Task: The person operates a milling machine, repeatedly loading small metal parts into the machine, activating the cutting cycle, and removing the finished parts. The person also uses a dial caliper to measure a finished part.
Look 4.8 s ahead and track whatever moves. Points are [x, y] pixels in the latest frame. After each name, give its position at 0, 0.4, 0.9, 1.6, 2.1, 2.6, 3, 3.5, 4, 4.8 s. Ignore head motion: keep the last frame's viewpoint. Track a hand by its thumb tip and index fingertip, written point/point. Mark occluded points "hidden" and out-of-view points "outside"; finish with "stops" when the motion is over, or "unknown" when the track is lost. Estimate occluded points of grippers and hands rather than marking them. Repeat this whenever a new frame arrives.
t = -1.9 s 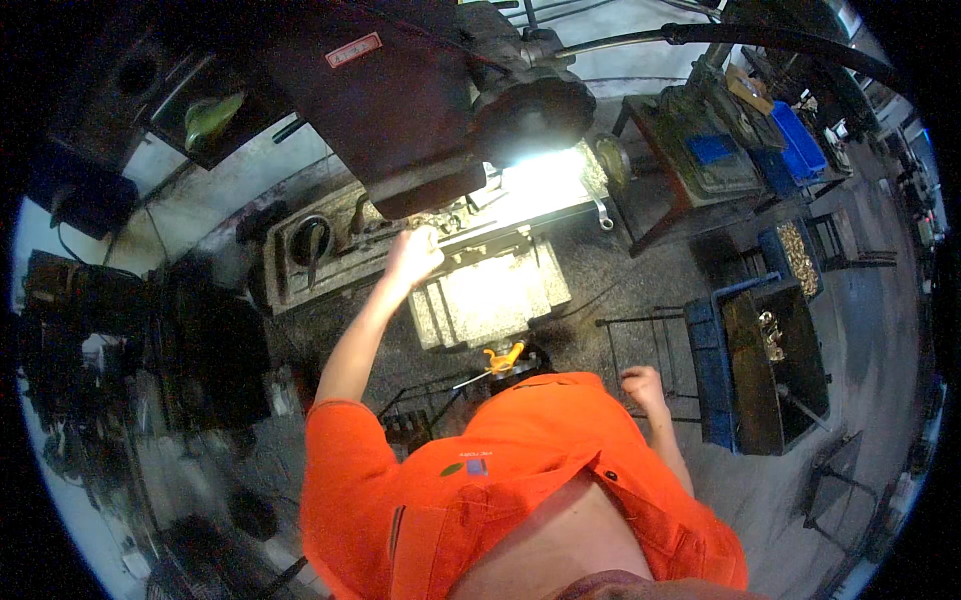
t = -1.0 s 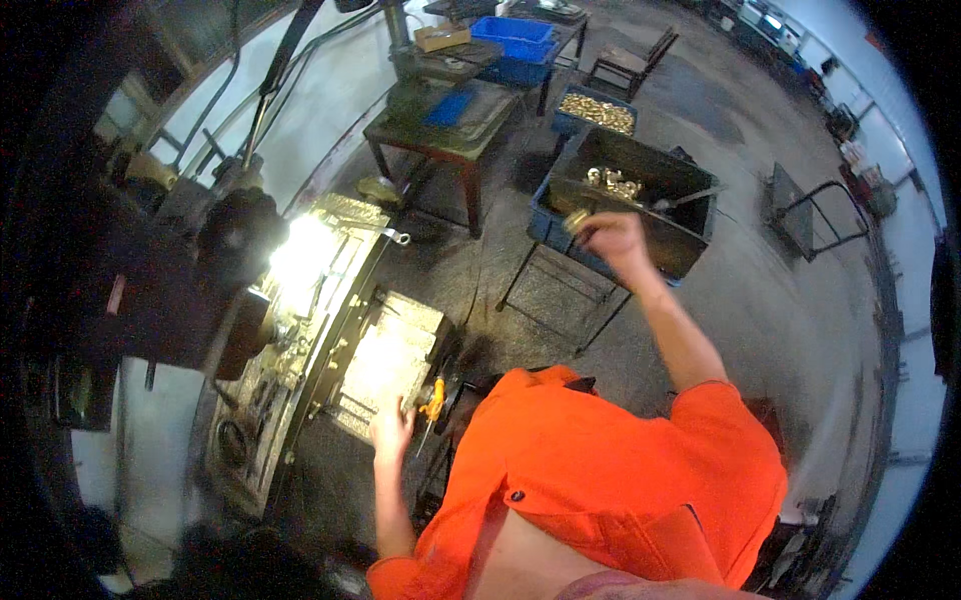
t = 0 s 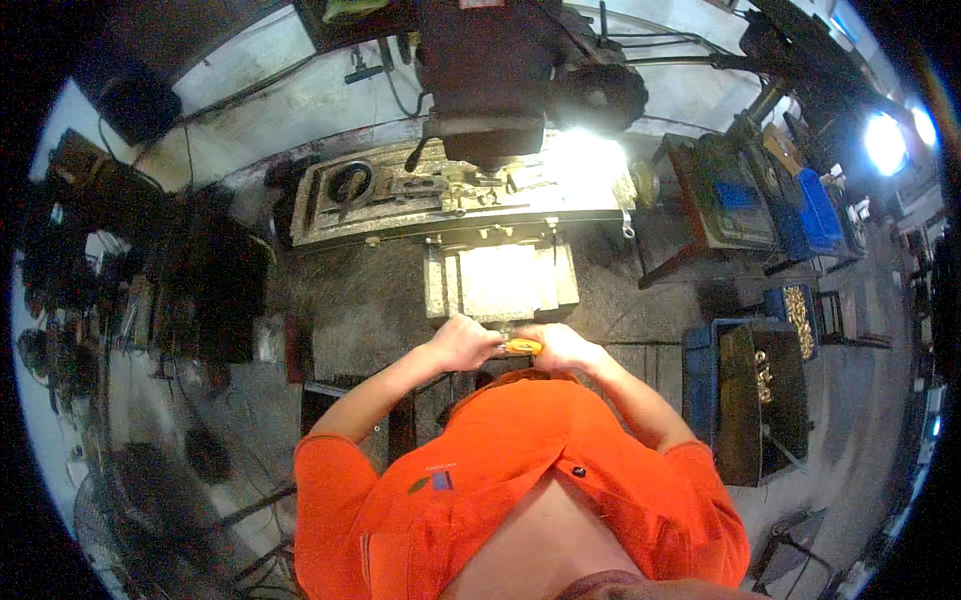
yellow air blow gun: [521, 346] [560, 274] [538, 218] [525, 219] [541, 325] [509, 347] [496, 345] [505, 341] stops
left hand: [498, 351]/[490, 344] [418, 294]/[419, 292] [447, 327]/[452, 318] [457, 334]/[458, 325] [449, 327]/[452, 321] [493, 355]/[495, 340] [483, 353]/[474, 348] [338, 415]/[333, 408] [343, 478]/[338, 484] [348, 476]/[346, 475]
right hand: [539, 360]/[523, 338] [565, 300]/[568, 291] [542, 230]/[544, 227] [523, 216]/[529, 217] [556, 336]/[543, 323] [530, 352]/[525, 342] [566, 355]/[558, 346] [578, 341]/[570, 335] [571, 340]/[563, 335] [592, 352]/[586, 345]

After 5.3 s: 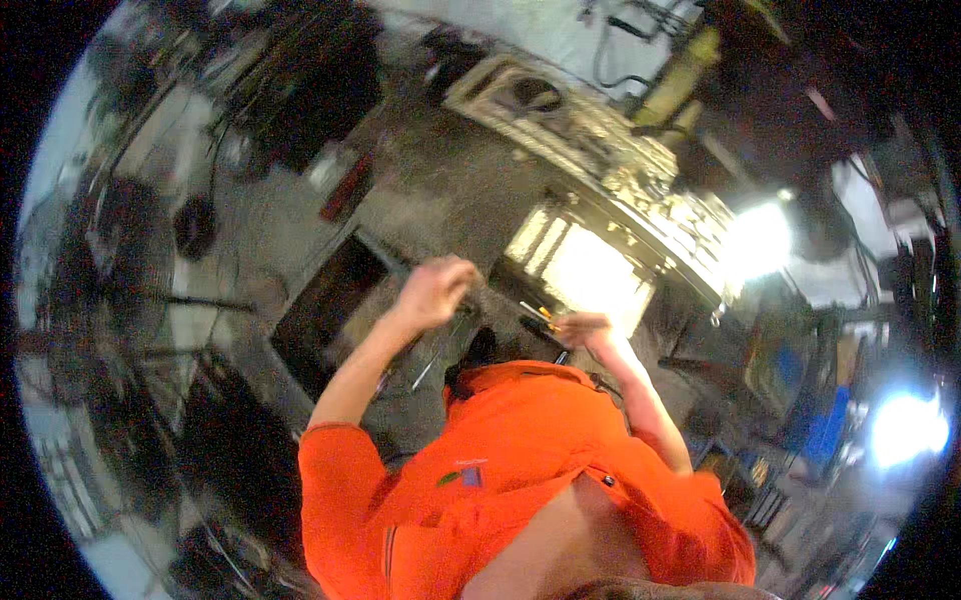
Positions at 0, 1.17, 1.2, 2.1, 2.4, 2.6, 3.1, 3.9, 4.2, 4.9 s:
small brass fitting: [470, 280] [633, 313] [633, 312] [649, 190] [654, 197] [653, 200] [653, 200] hidden hidden hidden
left hand: [462, 291]/[466, 276] [601, 329]/[617, 316] [602, 329]/[617, 316] [622, 197]/[623, 188] [633, 206]/[625, 197] [634, 208]/[622, 201] [634, 212]/[629, 197] [623, 170]/[611, 153] [615, 158]/[604, 144] [615, 153]/[606, 142]
right hand: [574, 338]/[563, 326] [601, 346]/[599, 323] [601, 346]/[598, 324] [623, 385]/[625, 373] [622, 391]/[623, 378] [617, 395]/[618, 382] [607, 406]/[609, 393] [676, 221]/[666, 206] [659, 223]/[655, 213] [615, 228]/[623, 216]

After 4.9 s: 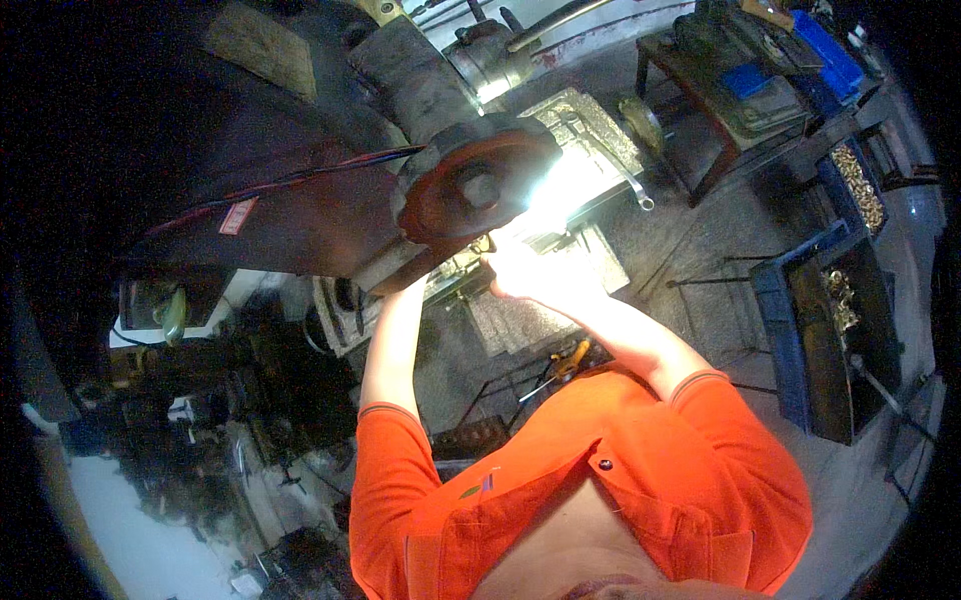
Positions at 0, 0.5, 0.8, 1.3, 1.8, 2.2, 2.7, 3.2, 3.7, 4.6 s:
steel ring wrench: [637, 187] [637, 187] [625, 173] [624, 191] [626, 202] [583, 167] [559, 192] [536, 217] [544, 187] [548, 183]
left hand: [429, 231]/[418, 228] [432, 228]/[424, 226] [436, 223]/[429, 220] [453, 213]/[448, 211] [462, 227]/[456, 222] [509, 230]/[485, 225] [505, 231]/[487, 228] [504, 230]/[487, 232] [507, 229]/[489, 230] [271, 342]/[243, 337]
right hand: [495, 282]/[490, 260] [539, 261]/[528, 242] [630, 197]/[629, 191] [639, 206]/[630, 205] [644, 239]/[644, 237] [593, 152]/[597, 139] [594, 154]/[605, 146] [590, 244]/[596, 234] [579, 183]/[588, 164] [596, 177]/[591, 154]

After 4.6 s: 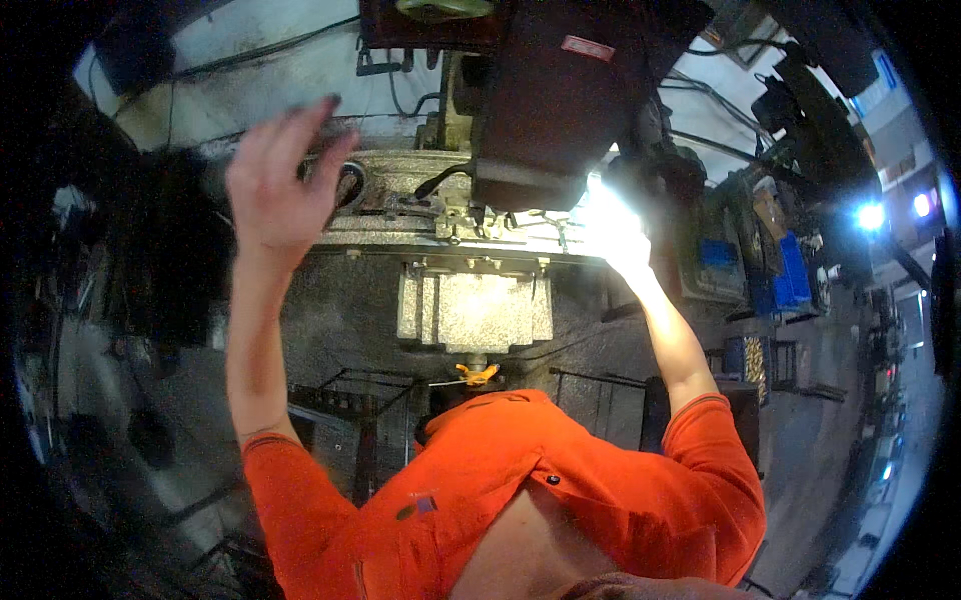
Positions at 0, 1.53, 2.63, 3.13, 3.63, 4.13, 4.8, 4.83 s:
steel ring wrench: [565, 222] [617, 256] stops
long feed lever with black grip: [841, 202] hidden [684, 314] [668, 304] [649, 294] [628, 279] [610, 250] [607, 249]
left hand: [343, 139]/[331, 105] [381, 70]/[376, 47] [435, 429]/[428, 420] [431, 440]/[422, 441] [455, 440]/[445, 435] [449, 432]/[439, 428] [440, 436]/[431, 432] [439, 436]/[430, 432]
right hand: [598, 241]/[603, 224] [853, 403]/[878, 363] [668, 416]/[669, 395] [651, 410]/[652, 387] [632, 392]/[636, 374] [616, 370]/[619, 362] [601, 338]/[599, 341] [600, 338]/[598, 340]

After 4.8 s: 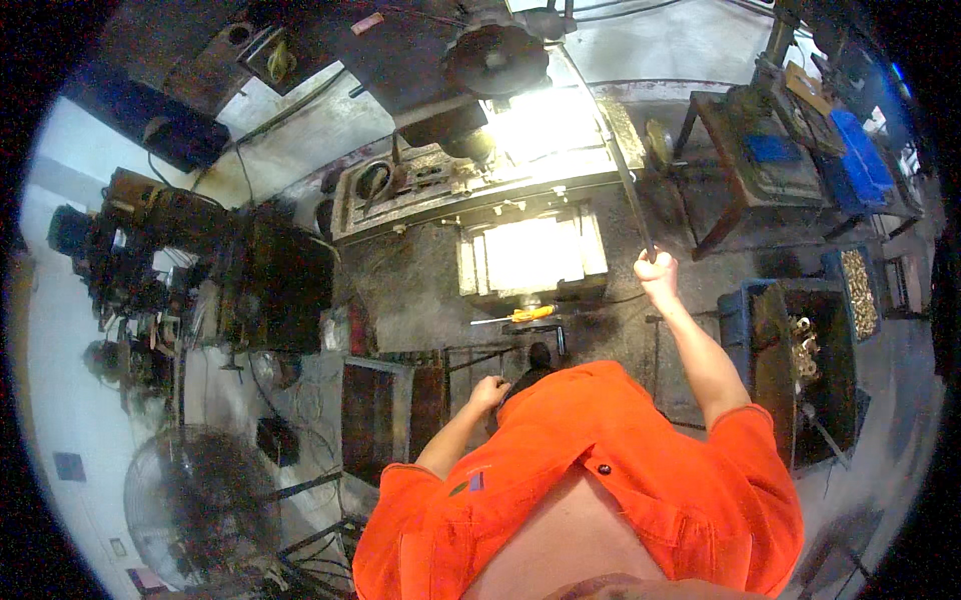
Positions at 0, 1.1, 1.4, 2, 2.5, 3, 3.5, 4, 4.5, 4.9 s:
yellow air blow gun: [530, 313] [530, 313] [530, 313] [530, 313] [530, 313] [530, 315] [565, 311] [607, 225] [563, 193] [562, 225]
long feed lever with black grip: [619, 162] [615, 157] [612, 151] [636, 181] outside stops
left hand: [510, 385]/[504, 383] [493, 392]/[488, 389] [461, 380]/[455, 376] [277, 68]/[259, 72] [301, 61]/[294, 51] [521, 326]/[512, 315] [544, 318]/[542, 303] [400, 227]/[400, 223] [411, 255]/[410, 250] [449, 263]/[447, 256]
right hand: [642, 257]/[644, 261] [631, 236]/[635, 241] [627, 226]/[631, 231] [663, 294]/[666, 275] [842, 445]/[889, 400] [642, 336]/[636, 311] [582, 338]/[566, 300] [614, 250]/[626, 248] [567, 219]/[580, 221] [568, 246]/[573, 244]

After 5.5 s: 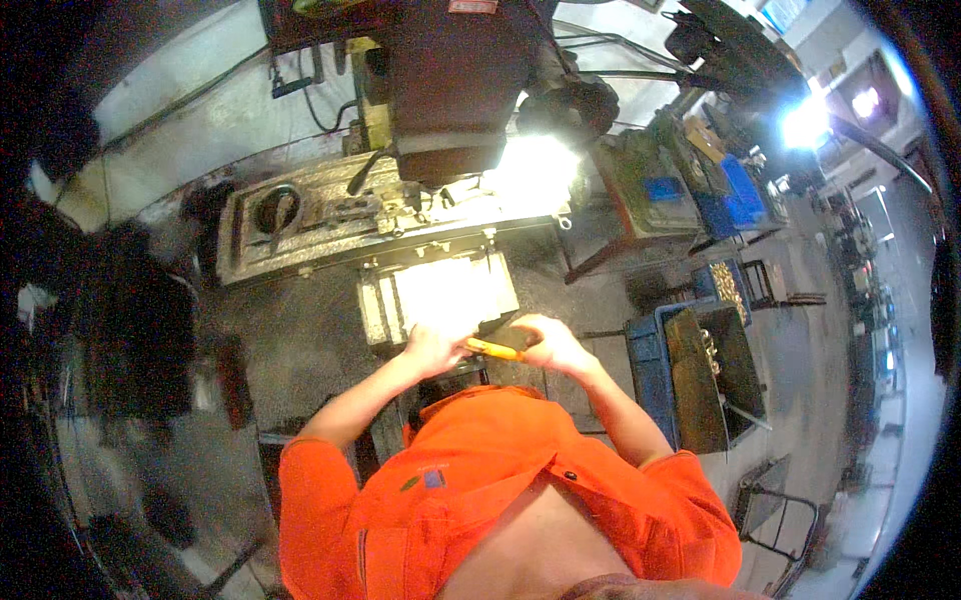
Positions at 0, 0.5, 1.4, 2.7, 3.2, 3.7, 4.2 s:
yellow air blow gun: [491, 349] [459, 360] stops
steel ring wrench: [562, 210] [562, 214] [514, 205] [507, 209] [542, 211] [568, 213] [566, 218]
left hand: [467, 349]/[467, 337] [450, 371]/[439, 369] [393, 371]/[382, 360] [409, 332]/[407, 317] [379, 344]/[372, 330] [383, 221]/[381, 215] [422, 193]/[415, 188]
right hand: [526, 352]/[517, 326] [570, 244]/[571, 225] [526, 234]/[535, 236] [518, 242]/[524, 233] [526, 185]/[528, 175] [568, 236]/[574, 235] [581, 322]/[584, 312]

